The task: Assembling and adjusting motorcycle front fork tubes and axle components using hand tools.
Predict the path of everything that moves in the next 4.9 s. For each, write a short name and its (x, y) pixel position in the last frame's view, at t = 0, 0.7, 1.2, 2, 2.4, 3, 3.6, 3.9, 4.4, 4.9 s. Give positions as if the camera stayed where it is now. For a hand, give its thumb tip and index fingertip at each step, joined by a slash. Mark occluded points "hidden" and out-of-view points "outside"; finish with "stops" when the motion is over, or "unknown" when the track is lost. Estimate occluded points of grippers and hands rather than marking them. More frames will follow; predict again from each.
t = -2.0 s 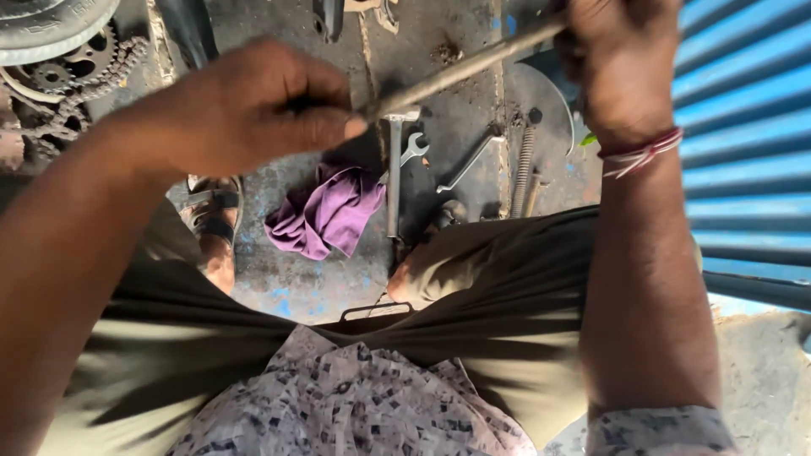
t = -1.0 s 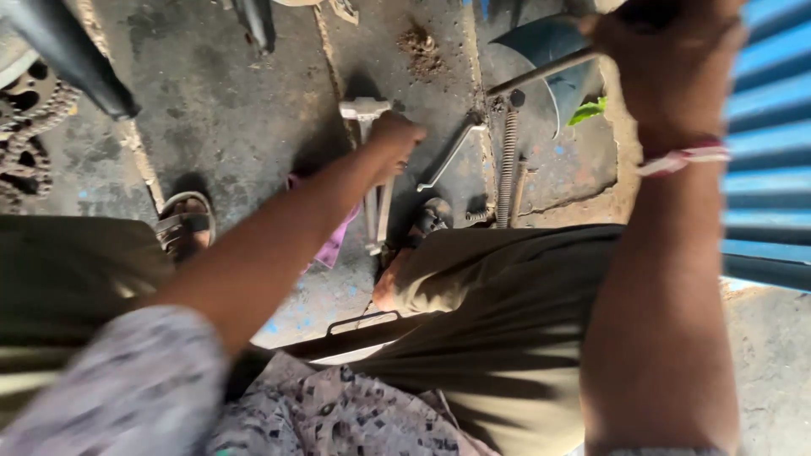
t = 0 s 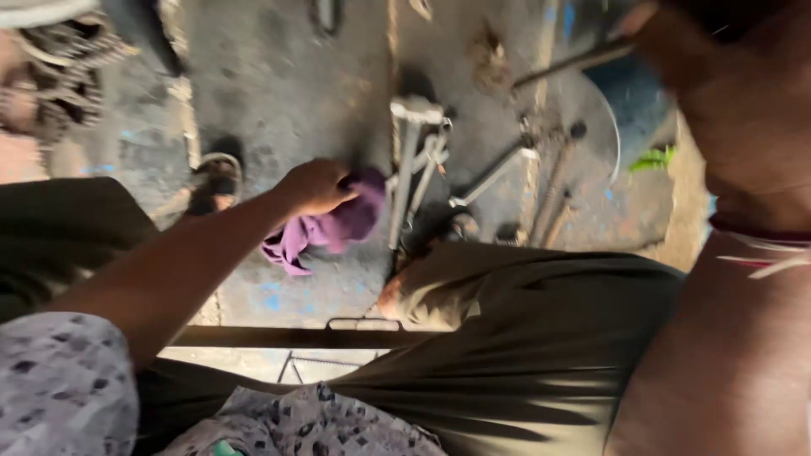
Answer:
long steel axle rod: hidden hidden outside (186, 128) (103, 62) (162, 100) (106, 60) (80, 56) (62, 45) (83, 51)
purple cloth rag: (327, 222) (170, 81) (204, 113) (299, 204) stops
short open-end wrench: hidden hidden hidden hidden hidden hidden hidden hidden outside (518, 11)
left hand: (352, 196)/(338, 188) (276, 81)/outside (260, 125)/(242, 96) (90, 32)/(95, 27) outside (210, 58)/(218, 67) (176, 43)/(165, 46) (167, 47)/(168, 40) (54, 32)/outside outside

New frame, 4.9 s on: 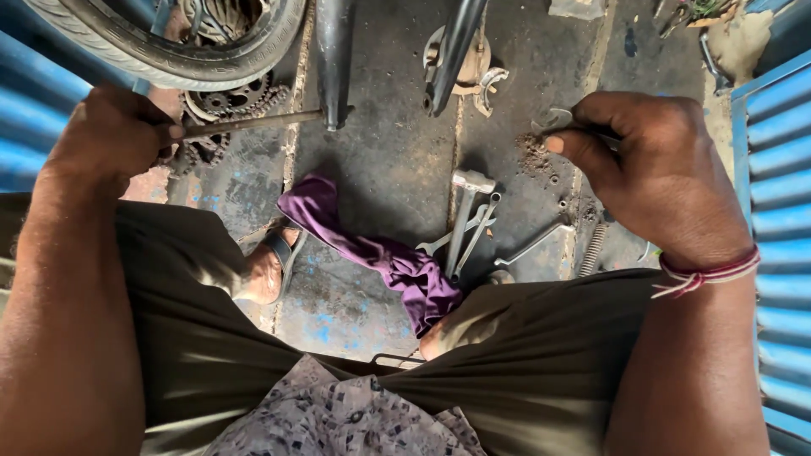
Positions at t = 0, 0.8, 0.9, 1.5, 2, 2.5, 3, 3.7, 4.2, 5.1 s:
long steel axle rod: (253, 122) (277, 121) (276, 123) (324, 109) (350, 109) (359, 107) (347, 98) (324, 105) (317, 109) (322, 104)
short open-end wrench: (580, 125) (479, 129) (475, 127) (469, 104) (460, 101) (475, 155) (507, 258) hidden hidden hidden
motorcycle front fork: (457, 44) (457, 44) (457, 44) (457, 44) (457, 44) (457, 44) (455, 40) (450, 43) (446, 51) outside
left hand: (176, 129)/(167, 135) (206, 123)/(210, 131) (204, 130)/(207, 135) (264, 121)/(257, 117) (284, 104)/(282, 127) (294, 105)/(288, 123) (283, 61)/(273, 77) (397, 174)/(387, 108) (391, 142)/(381, 133) (388, 148)/(387, 137)
right hand: (547, 141)/(574, 134) (505, 149)/(529, 136) (503, 146)/(526, 135) (508, 146)/(529, 134) (492, 143)/(509, 135) (493, 160)/(496, 166) (507, 225)/(515, 229) (402, 56)/(414, 39) (402, 55)/(411, 54) (409, 59)/(436, 52)

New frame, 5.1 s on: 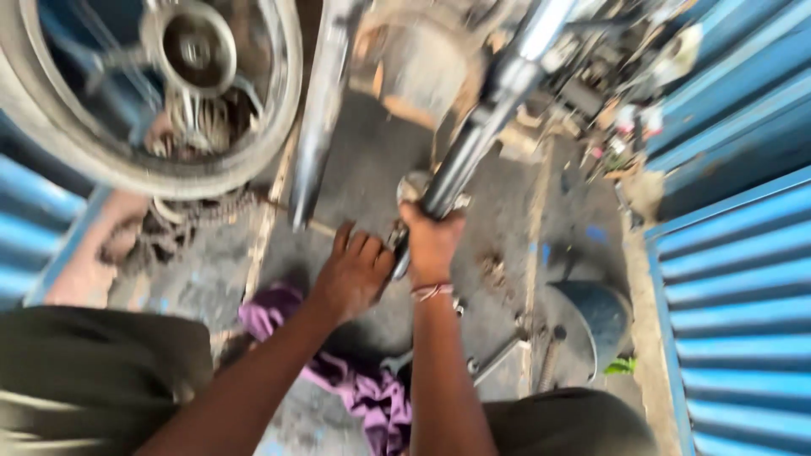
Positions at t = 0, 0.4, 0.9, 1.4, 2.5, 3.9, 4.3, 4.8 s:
long steel axle rod: (323, 229) (331, 224) (341, 237) (335, 237) (345, 233) (355, 237) stops
motorcycle front fork: (463, 158) (469, 143) (465, 141) (464, 147) (448, 161) (455, 158) stops
left hand: (380, 271)/(381, 263) (383, 269)/(389, 250) (314, 272)/(317, 226) (290, 255)/(284, 207) (285, 247)/(294, 235) (299, 247)/(292, 238) stops
right hand: (406, 201)/(428, 196) (405, 195)/(412, 197) (405, 191)/(415, 202) (409, 188)/(416, 190) (420, 251)/(411, 256) (377, 273)/(379, 277) (379, 278)/(381, 278) (375, 290)/(383, 286)

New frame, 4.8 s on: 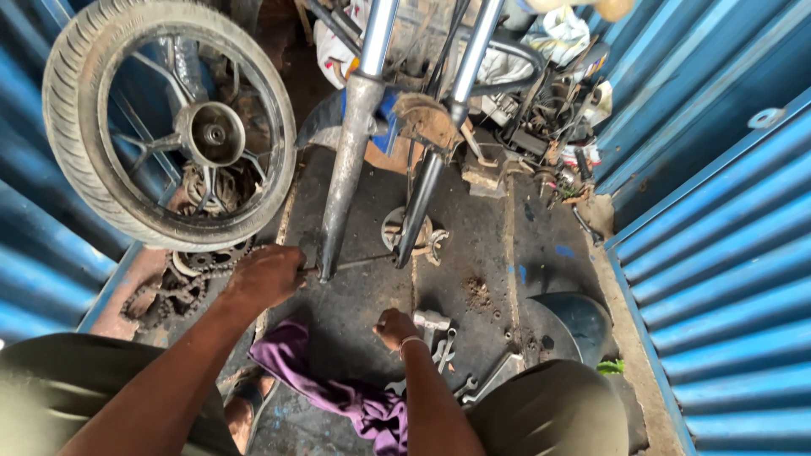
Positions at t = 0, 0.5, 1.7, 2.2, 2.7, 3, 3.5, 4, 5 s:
right hand: (373, 328)/(381, 324) (376, 334)/(384, 330) (375, 335)/(383, 330) (375, 336)/(384, 331) (375, 336)/(384, 330) (374, 336)/(384, 330) (375, 338)/(384, 332) (374, 338)/(384, 330) (375, 351)/(381, 335)

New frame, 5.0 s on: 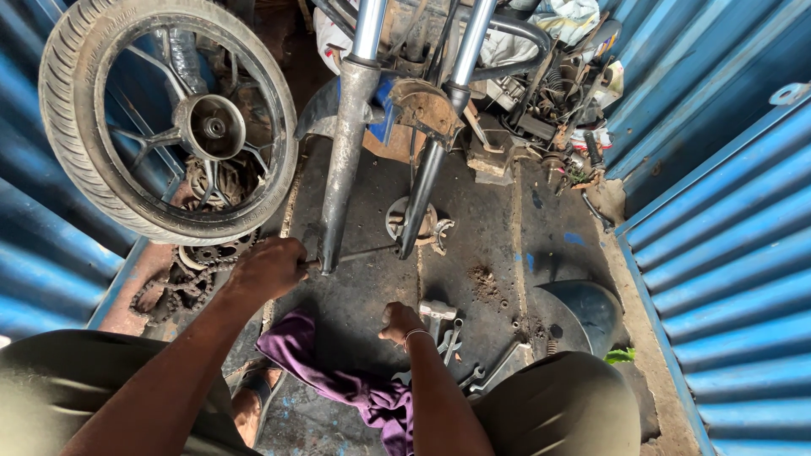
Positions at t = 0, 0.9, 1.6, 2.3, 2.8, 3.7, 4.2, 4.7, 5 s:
long steel axle rod: (351, 256) (350, 256) (351, 256) (350, 254) (352, 256) (346, 238) (354, 240) (362, 243) (366, 243)
purple cloth rag: (336, 385) (336, 385) (336, 385) (336, 385) (336, 385) (336, 385) (336, 385) (296, 366) (323, 349)
metal-handled hammer: (435, 323) (435, 323) (435, 323) (435, 323) (435, 323) (422, 330) (424, 314) (383, 292) (389, 282)
left hand: (305, 272)/(299, 265) (306, 271)/(299, 265) (306, 271)/(300, 266) (306, 273)/(300, 264) (307, 270)/(300, 262) (322, 250)/(299, 232) (325, 251)/(304, 225) (335, 232)/(325, 238) (353, 239)/(333, 236)
right hand: (379, 338)/(385, 322) (379, 327)/(386, 308) (378, 326)/(387, 307) (378, 325)/(386, 309) (380, 330)/(387, 307) (415, 316)/(430, 312) (412, 311)/(432, 308) (380, 282)/(380, 287) (385, 273)/(387, 278)

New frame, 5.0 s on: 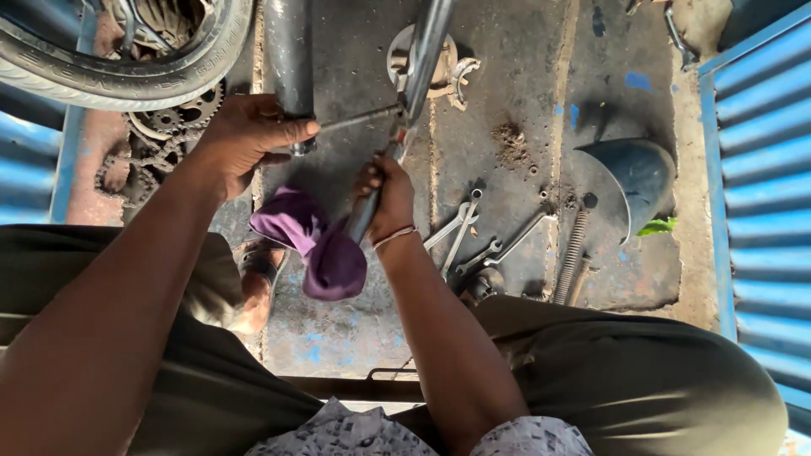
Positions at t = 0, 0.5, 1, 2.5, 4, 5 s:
long steel axle rod: (340, 124) (344, 121) (337, 140) (321, 140) (325, 128) (329, 129)
purple cloth rag: (314, 244) (331, 251) (310, 266) stops
metal-handled hammer: (378, 180) (389, 185) (378, 219) (399, 305) stops
motorcycle front fork: (428, 44) (428, 44) (428, 44) (398, 66) outside (406, 2)
left hand: (314, 124)/(294, 112) (316, 134)/(298, 127) (309, 140)/(287, 130) (249, 104)/(239, 108) (267, 165)/(244, 74) (264, 173)/(244, 77)
right hand: (378, 157)/(380, 165) (386, 156)/(386, 162) (379, 175)/(382, 174) (436, 126)/(421, 122) (410, 193)/(423, 130) (406, 152)/(413, 113)

